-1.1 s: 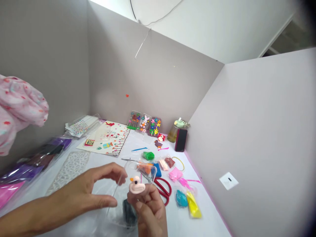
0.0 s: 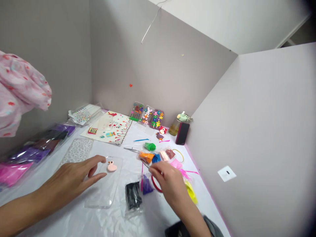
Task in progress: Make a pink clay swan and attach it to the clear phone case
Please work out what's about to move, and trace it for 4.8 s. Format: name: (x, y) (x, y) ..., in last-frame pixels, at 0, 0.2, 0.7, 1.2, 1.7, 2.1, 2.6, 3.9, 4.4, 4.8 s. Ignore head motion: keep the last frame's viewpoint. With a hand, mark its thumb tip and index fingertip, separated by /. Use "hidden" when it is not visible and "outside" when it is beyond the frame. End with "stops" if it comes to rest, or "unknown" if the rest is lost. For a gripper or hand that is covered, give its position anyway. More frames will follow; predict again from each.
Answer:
bag of orange clay: (146, 157) (144, 156) (129, 169) (128, 173) (125, 175) (139, 165) (131, 172) (139, 155) stops
small piece of orange clay: hidden hidden hidden hidden hidden (110, 161) (117, 172) hidden hidden hidden
left hand: (104, 174)/(105, 164) (117, 162)/(119, 160) (119, 164)/(124, 164) (119, 169)/(126, 168) (116, 176)/(119, 181) (115, 160)/(118, 168) (125, 172)/(131, 167) unknown
right hand: (149, 168)/(147, 172) (145, 157)/(142, 150) (131, 169)/(126, 165) (130, 173)/(126, 172) (131, 171)/(124, 173) (136, 163)/(137, 158) (128, 169)/(129, 164) (92, 215)/(96, 196) (85, 219)/(91, 184) (90, 214)/(93, 178)

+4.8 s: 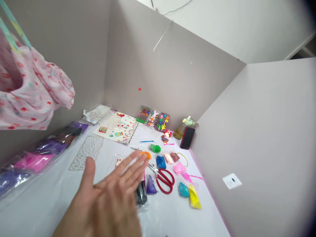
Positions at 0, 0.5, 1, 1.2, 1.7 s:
small piece of orange clay: hidden (123, 192) (135, 168) (131, 169) (127, 166)
right hand: (104, 201)/(109, 170) (107, 209)/(123, 171) (135, 169)/(132, 166) (131, 171)/(127, 165) (147, 163)/(144, 169)

